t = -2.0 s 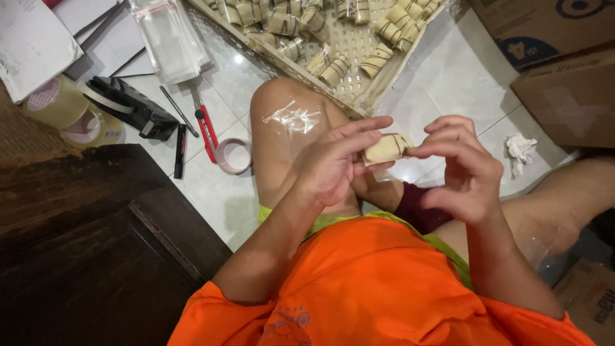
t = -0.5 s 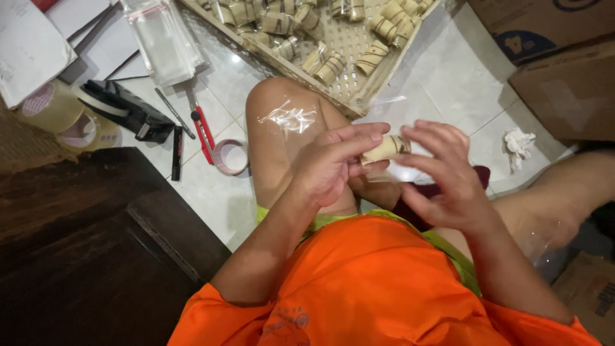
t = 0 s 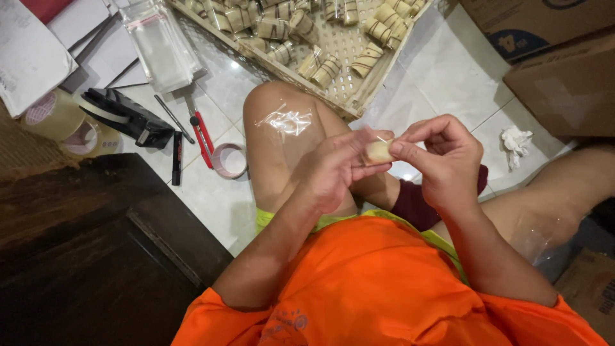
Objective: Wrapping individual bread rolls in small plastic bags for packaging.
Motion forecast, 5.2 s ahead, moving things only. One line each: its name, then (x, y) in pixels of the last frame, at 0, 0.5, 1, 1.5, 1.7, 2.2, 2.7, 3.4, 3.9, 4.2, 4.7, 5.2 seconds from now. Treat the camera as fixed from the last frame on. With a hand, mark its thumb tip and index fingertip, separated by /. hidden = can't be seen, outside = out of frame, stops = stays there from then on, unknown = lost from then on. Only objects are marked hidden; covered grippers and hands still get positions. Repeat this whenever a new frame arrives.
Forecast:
chocolate-striped bread roll: (380, 151) (388, 151) (380, 156) (371, 148) (368, 142) (360, 136) hidden hidden hidden hidden hidden hidden
chocolate-striped bread roll: hidden hidden hidden hidden hidden hidden hidden hidden hidden outside (384, 72) (366, 154)
small clear plastic bag: (383, 149) (395, 150) (384, 154) (375, 145) (371, 139) (359, 134) hidden hidden hidden hidden hidden hidden
small clear plastic bag: hidden hidden hidden hidden hidden hidden (294, 147) (297, 123) (316, 105) (312, 108) (335, 125) (361, 171)
left hand: (370, 133)/(385, 130) (380, 151)/(379, 136) (376, 146)/(378, 137) (380, 163)/(376, 131) (376, 153)/(372, 126) (354, 137)/(345, 154) (257, 111)/(262, 100) (301, 101)/(304, 93) (309, 101)/(318, 95) (306, 97)/(318, 93) (322, 107)/(335, 103) (339, 137)/(363, 137)
right hand: (392, 146)/(415, 141) (411, 143)/(424, 122) (385, 159)/(394, 139) (392, 136)/(404, 127) (388, 142)/(401, 93) (357, 160)/(364, 116) (296, 137)/(316, 113) (352, 5)/outside outside outside (379, 70)/(385, 59) (371, 169)/(364, 121)

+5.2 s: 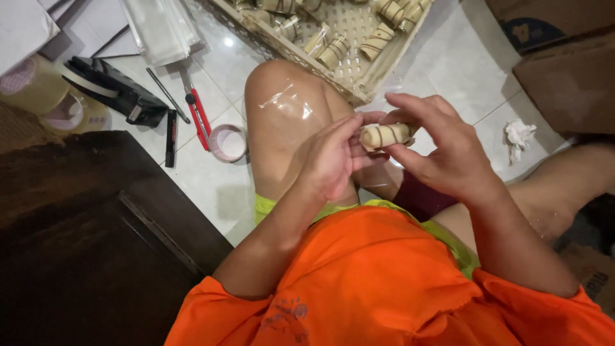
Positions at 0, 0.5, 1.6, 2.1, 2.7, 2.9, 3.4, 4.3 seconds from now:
chocolate-striped bread roll: (386, 136) (396, 142) (396, 144) (396, 154) (391, 150) (389, 147) (390, 137) (401, 135)
small clear plastic bag: (379, 154) (386, 151) (396, 148) (395, 158) (392, 153) (389, 148) (390, 137) (401, 136)
left hand: (357, 117)/(382, 117) (368, 124)/(390, 123) (392, 133)/(393, 111) (395, 138)/(396, 131) (393, 138)/(395, 128) (393, 133)/(396, 125) (392, 128)/(399, 116) (406, 126)/(404, 110)
right hand: (392, 152)/(391, 97) (402, 155)/(404, 106) (399, 169)/(415, 139) (409, 163)/(420, 167) (408, 164)/(413, 166) (407, 159)/(410, 157) (405, 165)/(409, 157) (413, 163)/(419, 156)

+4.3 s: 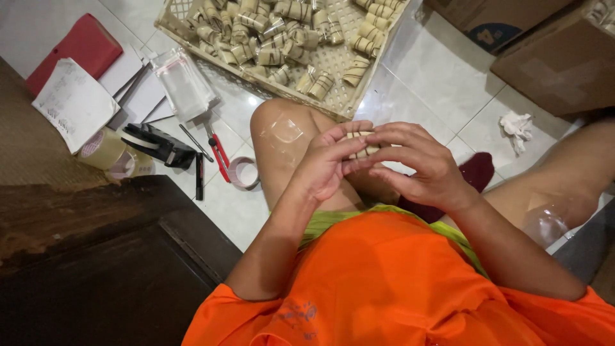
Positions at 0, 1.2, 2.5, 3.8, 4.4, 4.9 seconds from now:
chocolate-striped bread roll: (360, 145) (349, 141) (361, 150) (368, 155) (370, 157) (362, 146)
small clear plastic bag: (360, 146) (349, 141) (364, 146) (371, 151) (370, 155) (364, 144)
left hand: (366, 138)/(367, 125) (350, 136)/(353, 120) (358, 145)/(354, 134) (367, 152)/(364, 140) (364, 148)/(363, 140) (364, 160)/(356, 137)
right hand: (369, 166)/(371, 159) (360, 154)/(353, 155) (369, 164)/(382, 142) (382, 147)/(393, 133) (366, 163)/(373, 145) (372, 145)/(385, 114)

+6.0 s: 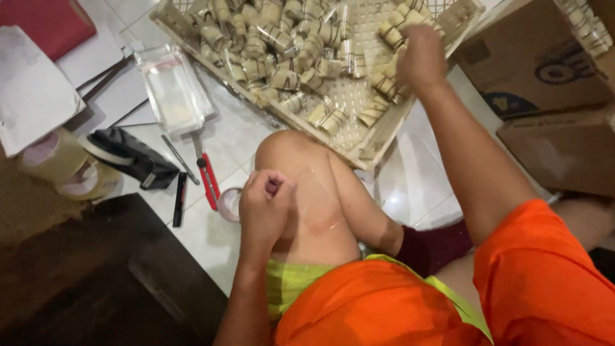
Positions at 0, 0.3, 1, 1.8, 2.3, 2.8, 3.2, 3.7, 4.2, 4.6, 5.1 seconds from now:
chocolate-striped bread roll: hidden hidden (473, 180) (433, 261) (432, 263) (433, 265) (430, 265) (429, 262) (429, 261) (429, 268) (434, 268)
small clear plastic bag: (307, 204) (323, 212) (395, 210) (406, 231) (423, 275) (436, 285) (433, 270) (435, 260) (435, 262) (432, 270) (437, 270)
left hand: (289, 185)/(287, 188) (320, 196)/(317, 190) (387, 214)/(388, 195) (389, 207)/(398, 210) (433, 252)/(425, 224) (441, 257)/(431, 230) (435, 255)/(426, 234) (435, 258)/(420, 231) (448, 271)/(434, 248) (443, 273)/(438, 251) (434, 261)/(429, 245)
right hand: (413, 53)/(404, 34) (439, 30)/(435, 19) (513, 170)/(447, 152) (436, 270)/(434, 248) (414, 285)/(440, 236) (450, 280)/(460, 260) (444, 271)/(453, 270) (441, 263)/(464, 240) (443, 270)/(442, 255) (440, 262)/(443, 254) (438, 280)/(449, 265)

